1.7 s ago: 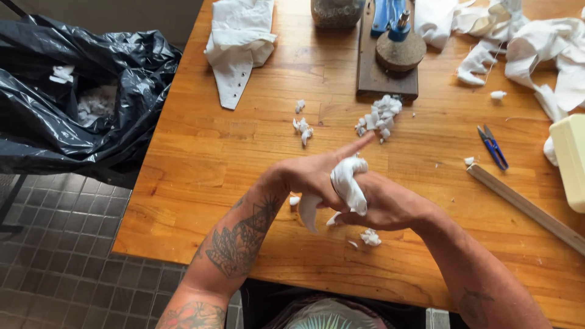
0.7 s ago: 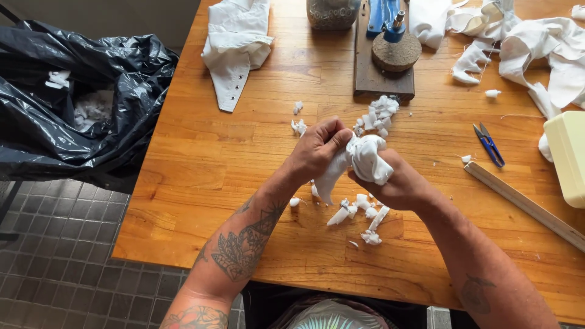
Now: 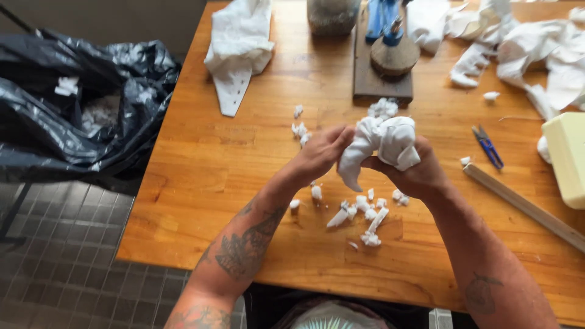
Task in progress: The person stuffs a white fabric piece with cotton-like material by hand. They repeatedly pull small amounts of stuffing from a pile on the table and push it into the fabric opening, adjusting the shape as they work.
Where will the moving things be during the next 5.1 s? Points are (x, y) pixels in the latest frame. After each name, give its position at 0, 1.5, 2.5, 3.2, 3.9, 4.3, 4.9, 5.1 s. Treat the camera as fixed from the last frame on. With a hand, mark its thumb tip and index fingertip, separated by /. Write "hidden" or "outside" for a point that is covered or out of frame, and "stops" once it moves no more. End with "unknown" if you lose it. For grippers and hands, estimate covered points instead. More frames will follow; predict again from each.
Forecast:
white sewn fabric piece: (379, 144) (389, 126) (382, 130) (385, 127) (366, 154) (367, 168) (389, 131) (383, 137)
left hand: (354, 124)/(352, 147) (357, 151)/(365, 140) (361, 155)/(356, 147) (359, 154)/(355, 140) (350, 141)/(357, 147) (360, 141)/(364, 149) (346, 133)/(359, 149) (350, 132)/(365, 152)
right hand: (368, 164)/(394, 164) (371, 153)/(387, 148) (367, 157)/(374, 153) (372, 154)/(376, 136) (355, 175)/(359, 170) (361, 190)/(372, 193) (377, 136)/(391, 154) (369, 146)/(384, 159)

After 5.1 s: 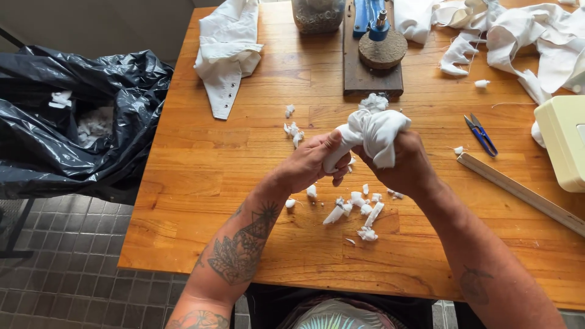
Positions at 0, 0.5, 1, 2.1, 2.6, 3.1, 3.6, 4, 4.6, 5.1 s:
white sewn fabric piece: (372, 133) (366, 140) (374, 129) (370, 128) (365, 129) (370, 131) (347, 118) (356, 124) (384, 129) (387, 130)
left hand: (339, 131)/(356, 150) (348, 138)/(358, 151) (326, 115)/(354, 113) (341, 128)/(348, 117) (345, 139)/(338, 119) (334, 123)/(336, 115) (269, 99)/(279, 101) (318, 112)/(323, 112) (349, 138)/(350, 128) (344, 147)/(338, 137)
right hand: (357, 143)/(373, 156) (346, 157)/(368, 158) (358, 144)/(371, 132) (341, 146)/(352, 141) (347, 142)/(357, 156) (346, 142)/(352, 140) (385, 115)/(386, 121) (363, 130)/(373, 104) (339, 160)/(350, 162) (339, 155)/(342, 150)

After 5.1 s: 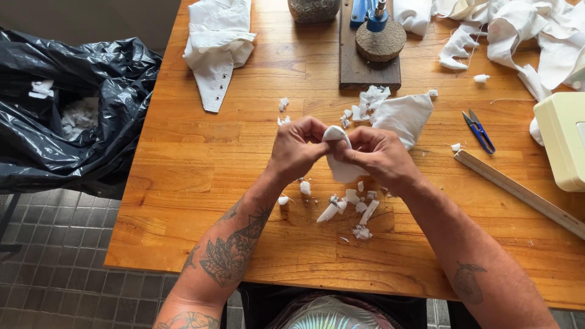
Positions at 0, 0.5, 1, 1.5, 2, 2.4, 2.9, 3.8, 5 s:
white sewn fabric piece: (382, 126) (390, 126) (382, 123) (387, 125) (364, 168) (367, 180) (367, 180) (360, 175) (340, 208)
left hand: (338, 143)/(331, 133) (338, 146)/(334, 136) (342, 134)/(340, 139) (342, 138)/(342, 135) (344, 138)/(351, 139) (342, 138)/(340, 115) (353, 147)/(353, 128) (355, 145)/(355, 131) (356, 157)/(355, 148)
right hand: (333, 152)/(335, 147) (335, 146)/(337, 131) (341, 138)/(342, 127) (344, 135)/(338, 126) (343, 150)/(349, 143) (344, 141)/(348, 132) (350, 133)/(355, 133) (340, 144)/(349, 132) (343, 139)/(345, 143)

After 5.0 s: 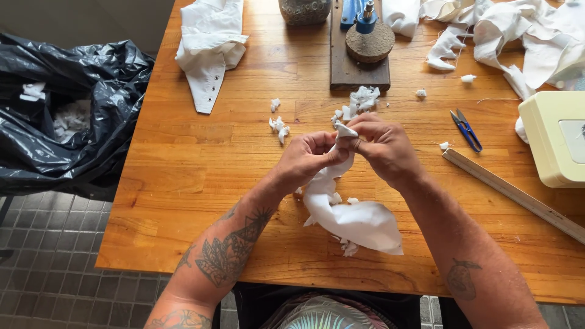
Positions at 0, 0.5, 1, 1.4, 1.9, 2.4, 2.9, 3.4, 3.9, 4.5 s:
white sewn fabric piece: (334, 206) (334, 207) (333, 204) (334, 201) (328, 199) (326, 196) (324, 196) (329, 198) stops
left hand: (350, 155)/(348, 146) (351, 154)/(355, 149) (343, 150)/(336, 146) (341, 143)/(355, 142) (351, 154)/(353, 145) (347, 147)/(349, 140) (350, 148)/(349, 132) (350, 144)/(351, 129) (351, 143)/(354, 132) (341, 136)/(354, 130)
right hand: (336, 137)/(338, 141) (342, 136)/(340, 130) (338, 147)/(332, 131) (340, 144)/(358, 146) (344, 135)/(360, 142) (352, 117)/(356, 125) (362, 114)/(361, 113) (357, 118)/(357, 112) (363, 120)/(366, 117) (355, 137)/(367, 136)

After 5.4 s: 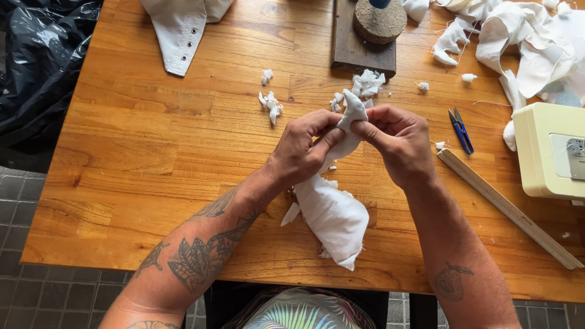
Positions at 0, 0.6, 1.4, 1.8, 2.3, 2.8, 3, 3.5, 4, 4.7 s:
white sewn fabric piece: (322, 196) (322, 198) (322, 202) (319, 203) (317, 205) (318, 204) (317, 203) (315, 198) (313, 195) (310, 201)
left hand: (345, 127)/(352, 125) (349, 135)/(351, 129) (346, 135)/(332, 146) (346, 130)/(341, 133) (346, 137)/(340, 136) (344, 132)/(341, 132) (337, 120)/(340, 124) (349, 129)/(350, 129) (354, 128)/(356, 125) (343, 134)/(335, 133)
right hand: (348, 124)/(351, 118) (351, 125)/(354, 120) (345, 127)/(349, 124) (347, 123)/(352, 121) (348, 128)/(350, 127) (347, 124)/(351, 123) (332, 138)/(338, 121) (354, 117)/(359, 122) (349, 122)/(364, 128) (351, 127)/(344, 111)

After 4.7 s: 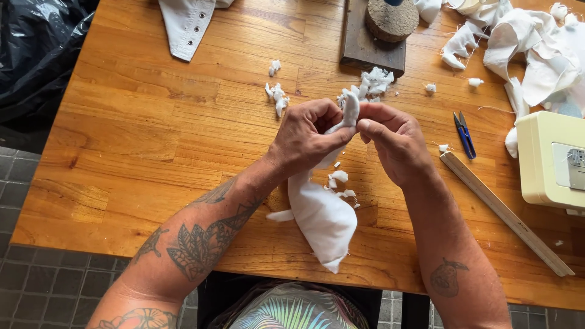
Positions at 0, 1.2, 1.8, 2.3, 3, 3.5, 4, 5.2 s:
white sewn fabric piece: (313, 196) (319, 193) (324, 197) (325, 197) (327, 197) (319, 197) (320, 194) (312, 190)
left hand: (351, 131)/(343, 129) (350, 119)/(352, 115) (349, 116)/(350, 102) (348, 116)/(349, 111) (354, 123)/(353, 107) (356, 125)/(359, 114) (358, 132)/(361, 120) (351, 120)/(351, 113)
right hand: (358, 124)/(352, 108) (357, 116)/(356, 110) (351, 128)/(359, 123) (355, 120)/(351, 115) (357, 120)/(351, 113) (357, 131)/(364, 127) (359, 118)/(364, 117) (344, 129)/(347, 120)

